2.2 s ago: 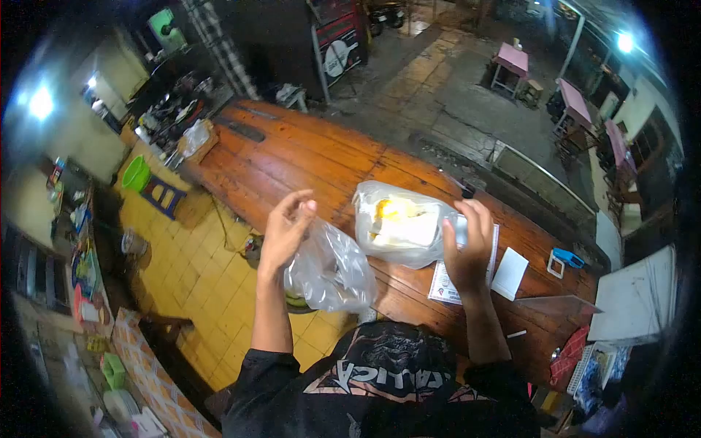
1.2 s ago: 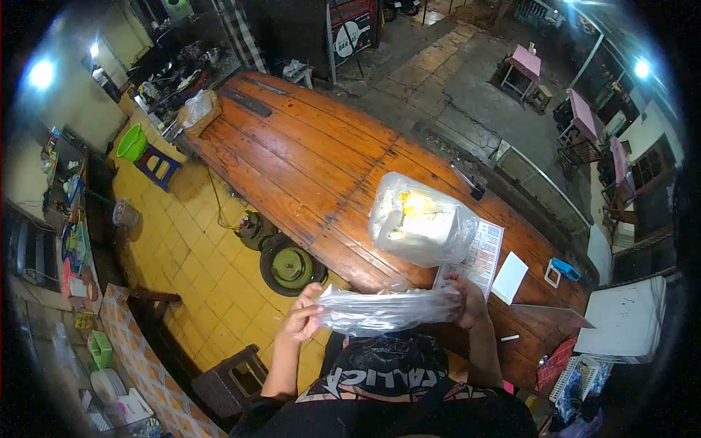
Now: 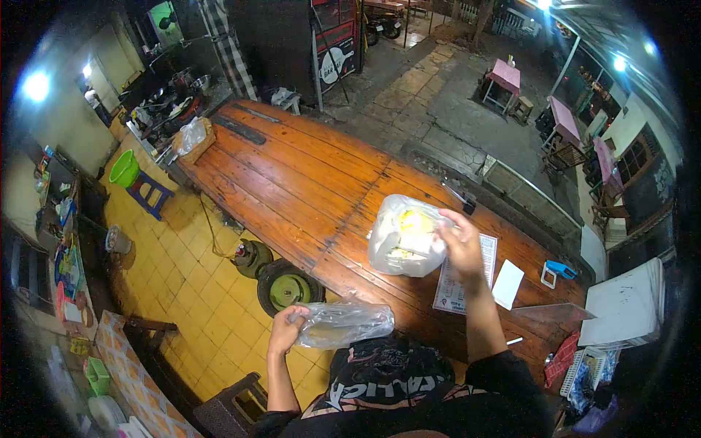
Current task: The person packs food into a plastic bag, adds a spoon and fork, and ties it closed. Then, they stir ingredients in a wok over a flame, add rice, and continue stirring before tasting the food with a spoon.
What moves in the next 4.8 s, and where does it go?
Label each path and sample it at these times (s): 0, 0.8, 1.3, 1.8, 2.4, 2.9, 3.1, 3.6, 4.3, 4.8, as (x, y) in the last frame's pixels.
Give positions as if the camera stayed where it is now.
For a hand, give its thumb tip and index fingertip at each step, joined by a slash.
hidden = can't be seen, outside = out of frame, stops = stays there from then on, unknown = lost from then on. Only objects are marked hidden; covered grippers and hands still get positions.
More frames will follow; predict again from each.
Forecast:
large clear plastic bag: (344, 324) (324, 318) (405, 274) (402, 287) (408, 293) (393, 294) (396, 293) (403, 291) (419, 284) (425, 286)
bagged white food boxes: (407, 235) (427, 242) (500, 269) (455, 274) (439, 271) (409, 279) (401, 282) (405, 283) (421, 279) (424, 283)
left hand: (306, 318)/(308, 313) (306, 314)/(308, 304) (393, 267)/(401, 251) (391, 268)/(406, 264) (394, 286)/(396, 283) (382, 290)/(383, 287) (375, 289)/(373, 285) (383, 288)/(382, 281) (407, 309)/(385, 281) (392, 288)/(379, 276)
right hand: (440, 227)/(441, 211) (498, 192)/(491, 188) (625, 196)/(608, 195) (527, 256)/(518, 270) (496, 249)/(486, 262) (460, 294)/(457, 264) (487, 264)/(485, 260) (457, 293)/(458, 290) (448, 295)/(490, 260) (473, 290)/(480, 275)

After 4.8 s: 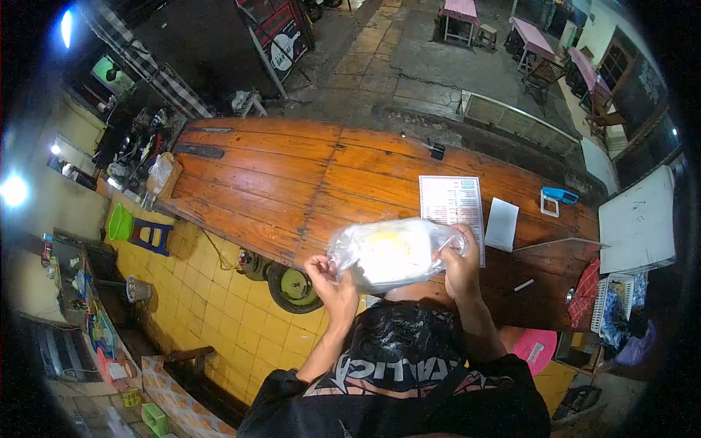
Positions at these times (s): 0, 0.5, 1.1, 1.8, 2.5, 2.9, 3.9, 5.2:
large clear plastic bag: (394, 254) (381, 239) (353, 221) (385, 233) (390, 236) stops
bagged white food boxes: (392, 251) (381, 235) (357, 223) (380, 233) (388, 239) stops
small clear plastic bag: hidden hidden hidden hidden hidden (606, 328) (602, 339) (525, 404)
left hand: (347, 268)/(327, 259) (324, 230)/(313, 222) (336, 218)/(321, 200) (595, 279)/(601, 268) (605, 308)/(608, 305) (605, 328)/(610, 327) (607, 330)/(609, 326) (524, 413)/(523, 410)
right hand: (443, 249)/(448, 230) (444, 230)/(451, 200) (485, 281)/(499, 253) (614, 335)/(613, 335) (608, 339)/(607, 335) (605, 330)/(604, 331) (605, 334)/(608, 331) (532, 406)/(535, 404)

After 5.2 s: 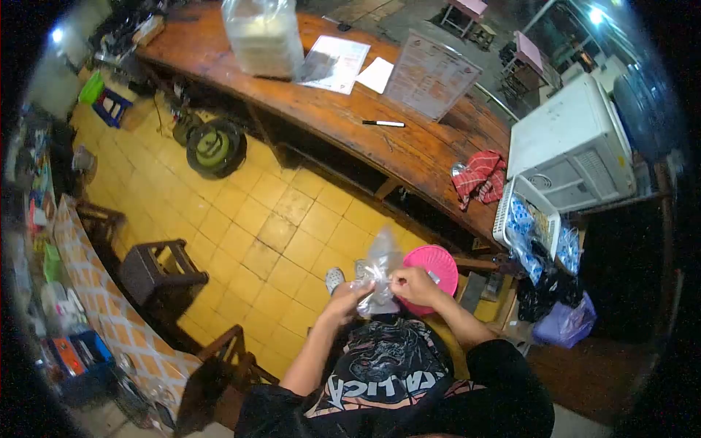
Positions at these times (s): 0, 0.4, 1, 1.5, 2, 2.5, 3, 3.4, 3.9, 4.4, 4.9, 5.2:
small clear plastic bag: (379, 274) (365, 266) (358, 235) (355, 252) (381, 229) (399, 233) (433, 270) (419, 273) (413, 276) (415, 266) stops
packet of crackers: hidden hidden hidden hidden (426, 202) (427, 268) (444, 293) (421, 282) (412, 275) (415, 266) stops
left hand: (375, 285)/(376, 284) (328, 268)/(339, 264) (344, 240)/(347, 241) (348, 249)/(353, 248) (364, 232)/(370, 227) (402, 238)/(407, 231) (429, 270)/(434, 259) (407, 275)/(407, 270) (414, 279)/(409, 272) (411, 273)/(409, 272) (406, 272)/(401, 274) (400, 265)/(398, 267)
right hand: (392, 286)/(399, 286) (401, 241)/(401, 236) (410, 195)/(411, 192) (427, 195)/(423, 197) (435, 202)/(429, 205) (435, 245)/(426, 249) (451, 282)/(440, 285) (427, 272)/(417, 274) (420, 282)/(426, 278) (431, 263)/(437, 264) (428, 205)/(433, 196) (438, 234)/(444, 229)

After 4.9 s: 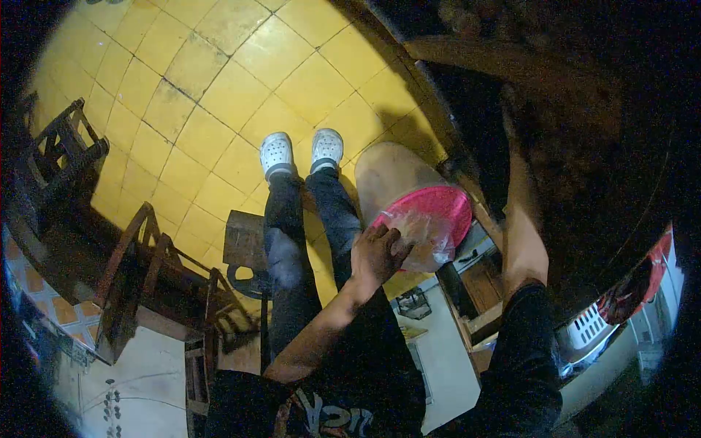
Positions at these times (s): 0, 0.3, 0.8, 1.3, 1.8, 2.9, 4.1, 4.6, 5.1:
small clear plastic bag: (422, 238) (424, 238) (426, 230) (467, 303) hidden hidden hidden hidden hidden
packet of crackers: (419, 241) (419, 243) (436, 227) (490, 327) hidden hidden hidden hidden hidden
packet of crackers: hidden (514, 131) (415, 240) hidden hidden hidden hidden hidden hidden
left hand: (405, 247)/(393, 243) (399, 226)/(392, 222) (416, 253)/(422, 247) (461, 347)/(466, 341) unknown
right hand: (494, 116)/(507, 105) (481, 173)/(492, 166) (407, 242)/(416, 228) (437, 299)/(448, 284) (569, 385)/(576, 379) (579, 376)/(584, 374) unknown

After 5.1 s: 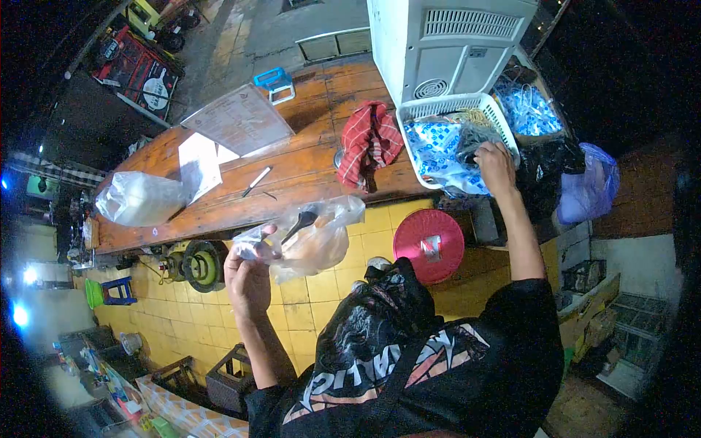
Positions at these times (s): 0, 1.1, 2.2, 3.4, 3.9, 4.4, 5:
small clear plastic bag: (307, 240) (278, 238) (171, 274) (167, 178) (159, 193) (120, 229) (120, 229)
packet of crackers: (314, 251) (253, 252) (139, 300) (159, 184) (170, 196) hidden hidden
black plastic spoon and fork: (299, 226) (241, 221) hidden (153, 159) hidden hidden hidden
left hand: (253, 258)/(257, 244) (219, 243)/(222, 236) (126, 273)/(124, 262) (145, 206)/(148, 205) (141, 235)/(133, 215) (153, 332)/(157, 331) (190, 366)/(193, 368)
right hand: (482, 155)/(481, 152) (484, 160)/(483, 156) (171, 257)/(169, 254) (173, 152)/(171, 141) (155, 159)/(156, 149) (112, 174)/(117, 160) (102, 297)/(103, 293)

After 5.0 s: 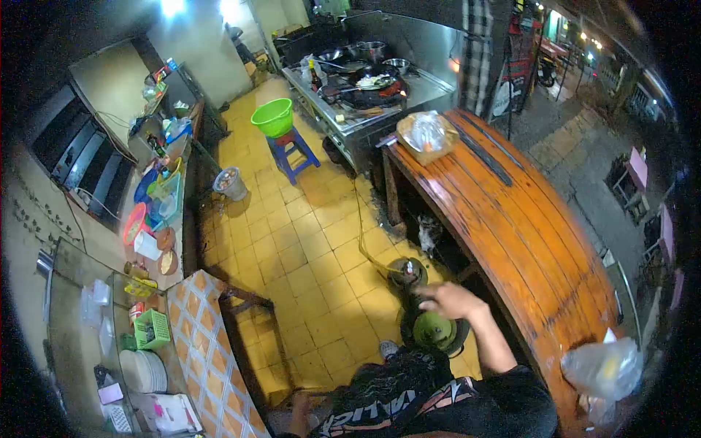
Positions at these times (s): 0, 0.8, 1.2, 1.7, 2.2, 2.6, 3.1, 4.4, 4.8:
long metal ladle: (367, 87) (367, 87) (366, 90) (382, 88) (359, 86) (347, 76) (356, 85) (349, 80) (359, 79)
black wok: (372, 87) (372, 87) (372, 87) (372, 87) (377, 82) (352, 70) (363, 81) (354, 74) (354, 73)
left hand: (315, 396)/(312, 396) (248, 210)/(249, 212) (263, 170)/(265, 172) (299, 107)/(300, 109) (338, 92)/(338, 99) (329, 65)/(326, 66) (329, 81)/(326, 83) (323, 81)/(320, 82) (320, 82)/(316, 83)
right hand: (423, 306)/(421, 291) (297, 130)/(299, 130) (337, 97)/(337, 103) (350, 97)/(359, 95) (336, 90)/(343, 90) (330, 72)/(337, 70) (336, 89)/(343, 87) (332, 79)/(339, 77) (336, 83)/(346, 78)

